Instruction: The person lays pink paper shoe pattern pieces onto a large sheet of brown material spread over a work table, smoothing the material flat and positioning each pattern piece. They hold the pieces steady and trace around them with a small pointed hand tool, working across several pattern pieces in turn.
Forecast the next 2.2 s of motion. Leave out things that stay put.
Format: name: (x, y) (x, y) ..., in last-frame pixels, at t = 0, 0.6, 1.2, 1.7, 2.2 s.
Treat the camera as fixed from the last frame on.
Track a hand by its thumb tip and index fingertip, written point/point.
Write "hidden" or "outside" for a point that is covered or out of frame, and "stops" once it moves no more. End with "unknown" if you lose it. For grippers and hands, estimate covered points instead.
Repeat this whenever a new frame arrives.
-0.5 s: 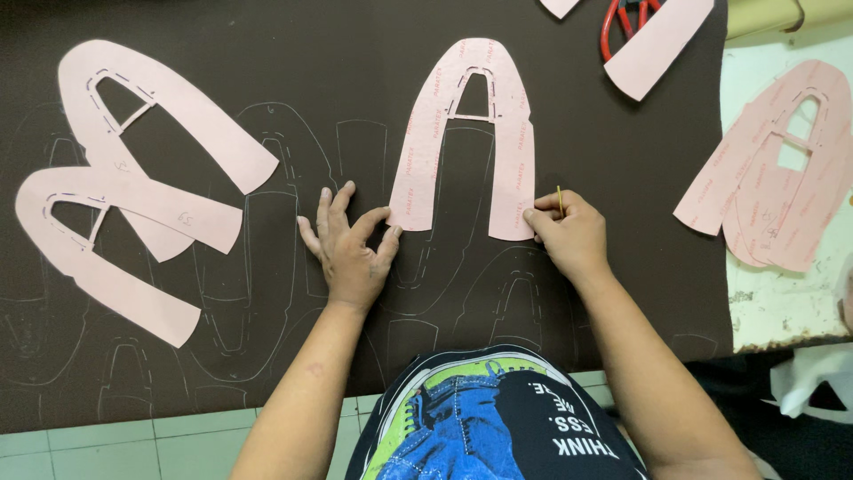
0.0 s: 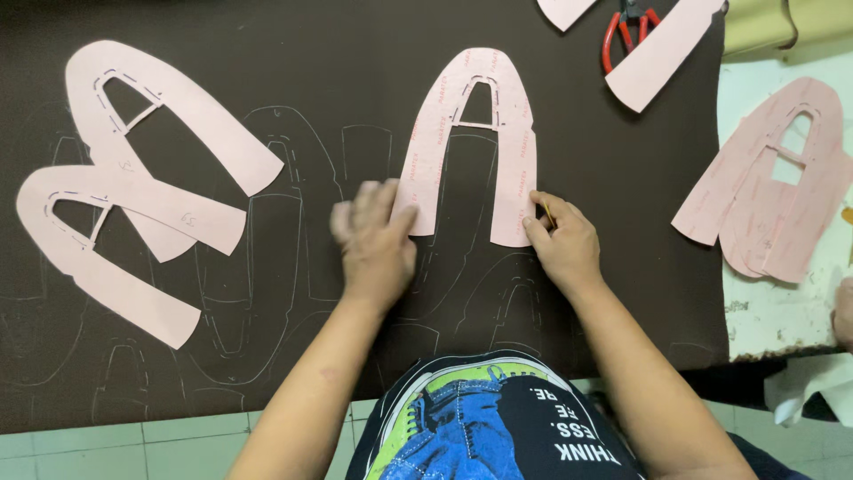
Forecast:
pink U-shaped paper shoe pattern: (473, 141) (482, 143) (485, 144) (489, 142) (411, 193)
left hand: (406, 244)/(413, 214) (511, 240)/(504, 189) (451, 289)/(455, 263) (445, 277)/(440, 240) (316, 216)/(353, 193)
right hand: (529, 221)/(536, 194) (537, 224)/(545, 199) (536, 208)/(567, 179) (535, 183)/(554, 169) (506, 189)/(490, 167)

